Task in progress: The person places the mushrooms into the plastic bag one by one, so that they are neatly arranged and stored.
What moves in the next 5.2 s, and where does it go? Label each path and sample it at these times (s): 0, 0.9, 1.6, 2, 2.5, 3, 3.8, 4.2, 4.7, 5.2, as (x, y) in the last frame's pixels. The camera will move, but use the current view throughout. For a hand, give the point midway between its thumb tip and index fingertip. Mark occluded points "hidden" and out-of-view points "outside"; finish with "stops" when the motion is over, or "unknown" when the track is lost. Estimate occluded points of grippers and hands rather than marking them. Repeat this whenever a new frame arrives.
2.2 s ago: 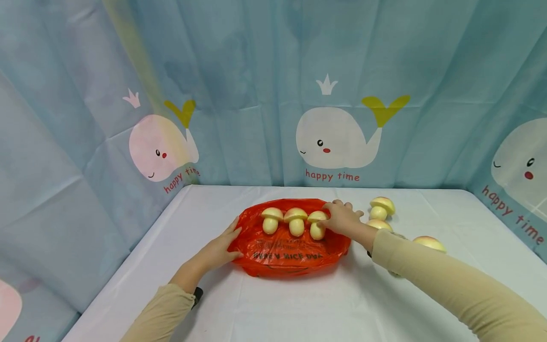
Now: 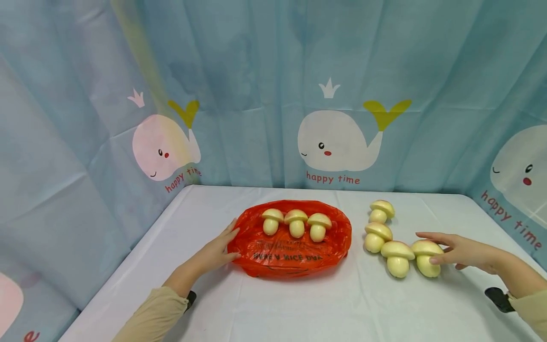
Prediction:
pale yellow toy mushroom: (427, 257) (428, 254) (423, 236) (405, 226) (380, 218) (351, 214) (309, 216) (288, 207) (266, 222) (257, 240)
right hand: (422, 247) (426, 244) (423, 228) (405, 219) (378, 212) (350, 207) (307, 210) (286, 202) (259, 215) (250, 234)

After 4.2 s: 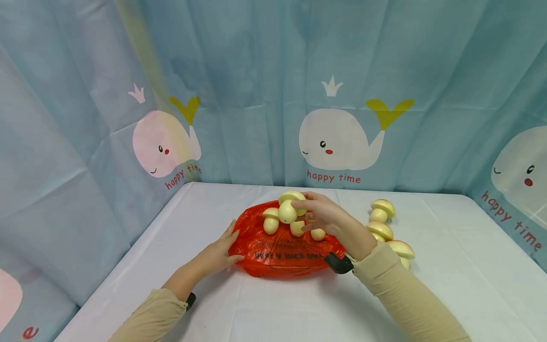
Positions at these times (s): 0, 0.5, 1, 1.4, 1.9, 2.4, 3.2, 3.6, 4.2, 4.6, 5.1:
pale yellow toy mushroom: (291, 206) (267, 220) (258, 239) (257, 244) stops
right hand: (288, 200) (260, 214) (251, 232) (250, 238) (254, 237) (273, 219) (308, 211) (325, 209) (349, 213) (375, 231) (393, 242)

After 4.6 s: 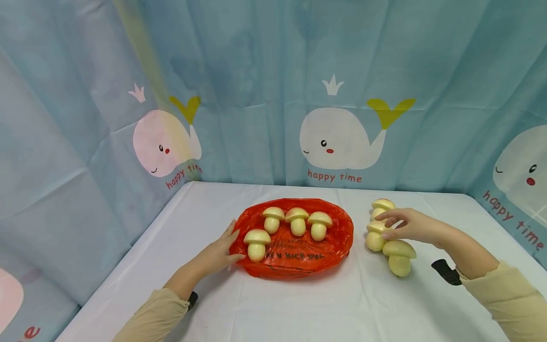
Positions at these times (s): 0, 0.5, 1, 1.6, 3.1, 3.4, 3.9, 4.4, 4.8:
pale yellow toy mushroom: (399, 257) (399, 257) (400, 257) (399, 257) (362, 228) (351, 223) (335, 216) (317, 211) (302, 216)
right hand: (376, 231) (395, 242) (396, 249) (394, 249) (357, 220) (346, 216) (330, 208) (312, 204) (296, 208)

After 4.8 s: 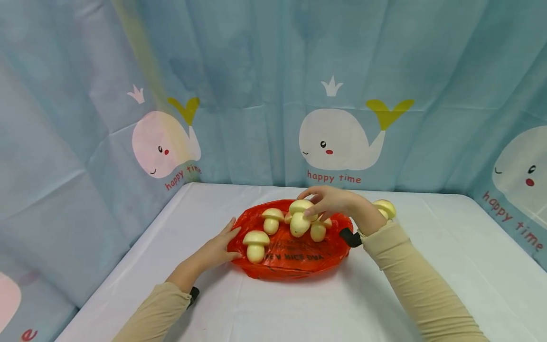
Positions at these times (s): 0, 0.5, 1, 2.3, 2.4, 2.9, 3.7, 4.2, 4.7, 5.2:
pale yellow toy mushroom: (301, 218) (292, 230) (286, 242) (281, 249) stops
right hand: (296, 210) (285, 225) (279, 236) (274, 243) (276, 241) (297, 225) (349, 208) (368, 213) (372, 221) (374, 224)

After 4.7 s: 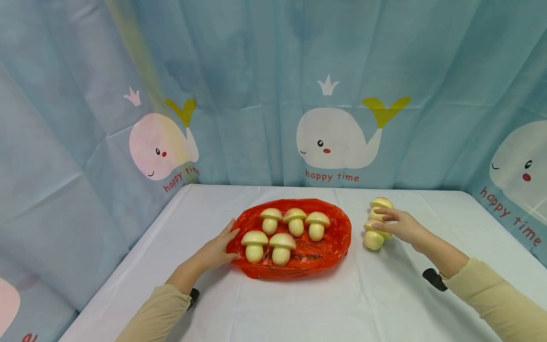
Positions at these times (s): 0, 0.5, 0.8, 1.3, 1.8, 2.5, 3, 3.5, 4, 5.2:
pale yellow toy mushroom: (375, 235) (374, 234) (375, 234) (375, 234) (377, 231) (369, 213) (348, 209) (323, 221) (319, 228) (309, 253)
right hand: (370, 219) (372, 222) (374, 222) (373, 223) (374, 220) (369, 201) (348, 199) (323, 211) (316, 220) (304, 246)

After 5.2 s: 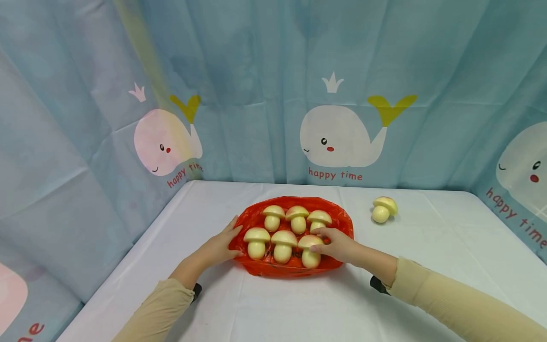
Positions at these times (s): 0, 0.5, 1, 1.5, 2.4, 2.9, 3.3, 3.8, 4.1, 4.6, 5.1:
pale yellow toy mushroom: (383, 209) (383, 209) (383, 209) (383, 209) (382, 209) (384, 210) (384, 211) (378, 211) (372, 211) (358, 218) (339, 236)
right hand: (306, 244) (308, 241) (330, 225) (362, 206) (380, 198) (382, 200) (382, 201) (376, 201) (370, 202) (351, 208) (330, 225)

